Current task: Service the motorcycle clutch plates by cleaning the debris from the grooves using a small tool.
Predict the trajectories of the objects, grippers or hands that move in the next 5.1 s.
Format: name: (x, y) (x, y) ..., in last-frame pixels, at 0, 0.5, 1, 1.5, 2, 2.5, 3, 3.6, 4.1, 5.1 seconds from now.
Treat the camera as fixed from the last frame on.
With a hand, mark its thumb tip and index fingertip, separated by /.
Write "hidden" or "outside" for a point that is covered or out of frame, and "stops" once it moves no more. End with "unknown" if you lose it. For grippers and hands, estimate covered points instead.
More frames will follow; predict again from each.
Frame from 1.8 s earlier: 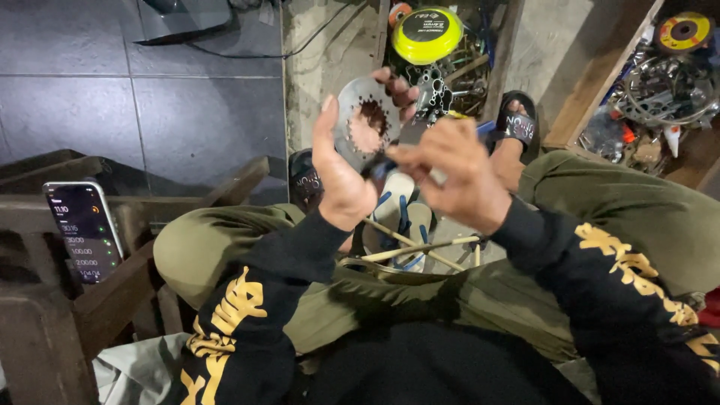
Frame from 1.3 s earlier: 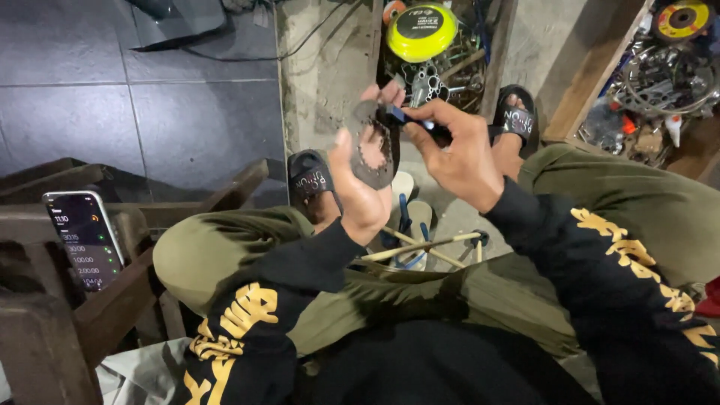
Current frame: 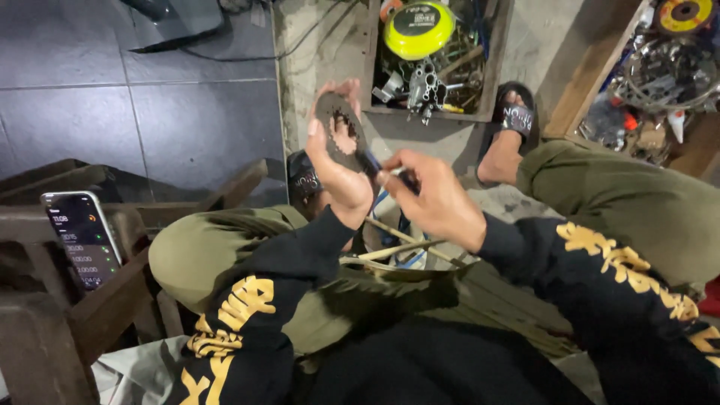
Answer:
round metal clutch plate: (342, 132) (336, 137) (342, 133) (359, 127) (358, 128) (361, 123) (354, 113) (401, 104) (378, 82) (376, 77)
small blue-handled brush: (391, 175) (389, 174) (396, 167) (412, 150) (413, 144) (398, 165) (405, 150) (447, 113) (431, 114) (426, 115)
left hand: (315, 125)/(330, 86) (307, 129)/(322, 90) (305, 118)/(339, 88) (323, 104)/(372, 85) (318, 106)/(368, 88) (323, 99)/(381, 82) (301, 90)/(373, 74) (373, 101)/(396, 104) (354, 101)/(360, 98) (370, 108)/(383, 97)
right hand: (385, 178)/(381, 172) (383, 176)/(378, 171) (389, 173)/(383, 165) (407, 154)/(406, 142) (411, 150)/(408, 136) (400, 175)/(395, 158) (395, 161)/(400, 140) (430, 99)/(421, 110) (431, 123)/(417, 122) (433, 134)/(416, 129)

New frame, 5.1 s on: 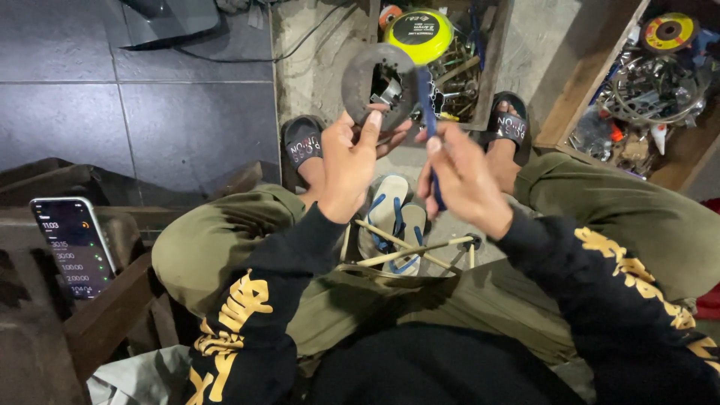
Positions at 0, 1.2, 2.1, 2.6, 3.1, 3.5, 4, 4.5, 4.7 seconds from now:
round metal clutch plate: (380, 87) (387, 97) (400, 100) (393, 96) (395, 95) (395, 98) stops
small blue-handled brush: (430, 126) (417, 144) (436, 145) (419, 159) (421, 154) (417, 161) (419, 156) (439, 135) (427, 149)
left hand: (374, 117)/(387, 107) (388, 121)/(392, 112) (397, 128)/(407, 121) (384, 124)/(397, 118) (387, 123)/(397, 117) (385, 125)/(392, 124) (382, 120)/(391, 118) (383, 120)/(394, 121) (376, 123)/(392, 122)
right hand: (437, 145)/(419, 139) (416, 163)/(401, 183) (442, 149)/(416, 163) (421, 172)/(405, 190) (424, 170)/(406, 188) (412, 179)/(404, 198) (412, 174)/(404, 193) (437, 148)/(420, 166) (428, 164)/(407, 183)

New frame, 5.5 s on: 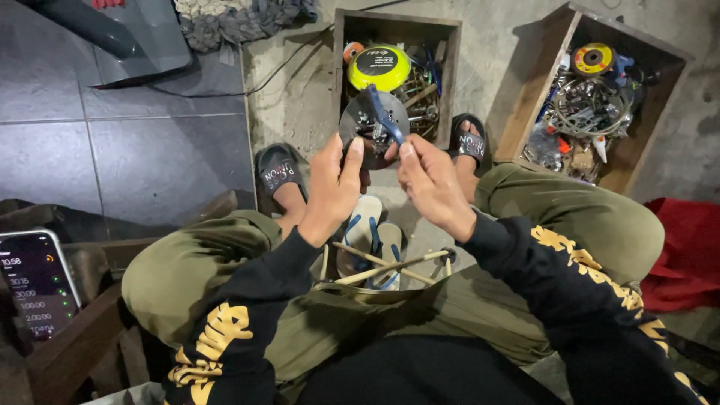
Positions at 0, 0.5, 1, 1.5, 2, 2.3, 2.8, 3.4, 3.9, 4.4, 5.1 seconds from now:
round metal clutch plate: (374, 128) (372, 131) (370, 127) (368, 128) (374, 131) (371, 130) (372, 130) (360, 120) (326, 102) (327, 104) (336, 108)
small blue-handled brush: (396, 134) (394, 129) (377, 151) (376, 150) (401, 121) (395, 136) (400, 121) (409, 116) (388, 144) (393, 135) (400, 123)
left hand: (343, 140)/(358, 153) (345, 142)/(360, 152) (344, 143)/(361, 154) (341, 144)/(357, 156) (351, 147)/(362, 157) (352, 144)/(366, 154) (347, 146)/(360, 158) (342, 136)/(361, 144) (312, 125)/(333, 127) (311, 125)/(333, 129) (319, 130)/(341, 133)
right hand: (407, 145)/(386, 158) (403, 146)/(389, 158) (386, 163)/(382, 179) (387, 160)/(382, 176) (415, 134)/(403, 156) (400, 149)/(392, 168) (414, 134)/(404, 156) (423, 122)/(412, 148) (402, 158)/(405, 178) (410, 149)/(411, 170) (417, 135)/(419, 161)

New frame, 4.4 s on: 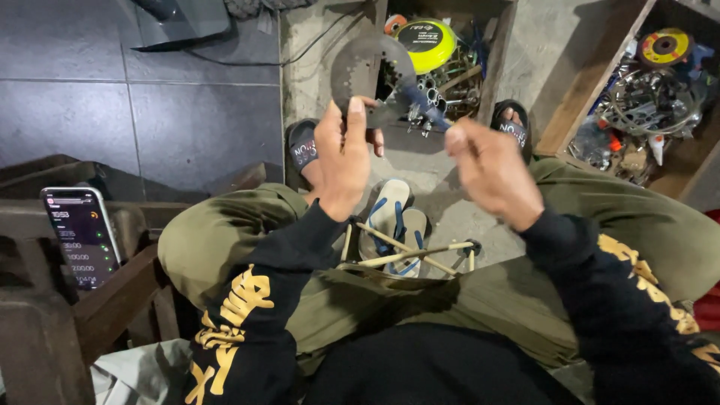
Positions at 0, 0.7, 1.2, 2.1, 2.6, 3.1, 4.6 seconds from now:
round metal clutch plate: (372, 81) (383, 86) (395, 92) (375, 82) (430, 123) (424, 117) (422, 116)
small blue-handled brush: (438, 119) (447, 106) (457, 93) (418, 139) (432, 120) (444, 108) (452, 110)
left hand: (354, 103)/(376, 108) (362, 108)/(384, 113) (375, 113)/(394, 119) (354, 102)/(376, 109) (409, 134)/(416, 148) (403, 129)/(412, 146) (400, 129)/(414, 142)
right hand: (454, 135)/(452, 158) (465, 120)/(462, 148) (476, 99)/(465, 136) (430, 152)/(437, 173) (446, 132)/(449, 156) (448, 136)/(446, 158) (462, 122)/(460, 158)

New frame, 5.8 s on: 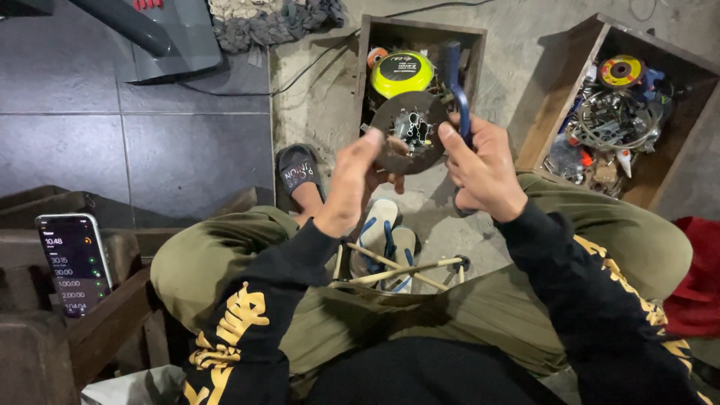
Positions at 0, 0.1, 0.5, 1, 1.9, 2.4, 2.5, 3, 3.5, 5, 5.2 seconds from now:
round metal clutch plate: (408, 133) (403, 148) (393, 159) (361, 139) (362, 145) (360, 144) (361, 144) (358, 144) (365, 146) (362, 140) (361, 129)
small blue-handled brush: (462, 113) (453, 118) (432, 129) (404, 164) (412, 156) (392, 177) (412, 158) (389, 180) (417, 154) (385, 183) (398, 165)
left hand: (374, 135)/(406, 147) (345, 121)/(401, 116) (349, 128)/(398, 115) (320, 116)/(366, 93) (328, 119)/(370, 99) (326, 118)/(367, 100) (329, 117)/(370, 97) (326, 109)/(369, 107) (335, 121)/(376, 102) (329, 129)/(364, 104) (330, 122)/(368, 101)
right hand: (447, 124)/(444, 135) (439, 135)/(436, 148) (423, 151)/(429, 134) (417, 174)/(425, 183) (419, 164)/(429, 186) (406, 180)/(420, 199) (423, 163)/(435, 188) (402, 187)/(421, 207) (422, 164)/(423, 163) (393, 189)/(404, 204) (408, 173)/(411, 192)

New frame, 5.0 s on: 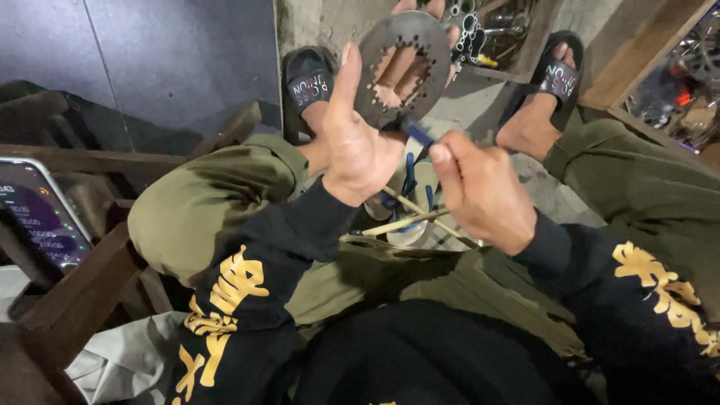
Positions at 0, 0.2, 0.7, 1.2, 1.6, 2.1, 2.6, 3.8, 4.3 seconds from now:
small blue-handled brush: (425, 138) (447, 114) (438, 119) (433, 127) (456, 106) (424, 135) (431, 127) (422, 133) (428, 127)
left hand: (353, 56)/(411, 8) (357, 49)/(422, 16) (357, 50)/(414, 16) (369, 59)/(418, 10) (367, 62)/(412, 14) (362, 53)/(412, 6) (360, 52)/(405, 3) stops
right hand: (435, 150)/(446, 169) (460, 130)/(458, 153) (454, 133)/(454, 154) (443, 139)/(455, 163) (469, 117)/(474, 150) (438, 146)/(446, 166) (442, 137)/(452, 164) (433, 142)/(444, 169) (439, 138)/(452, 167)

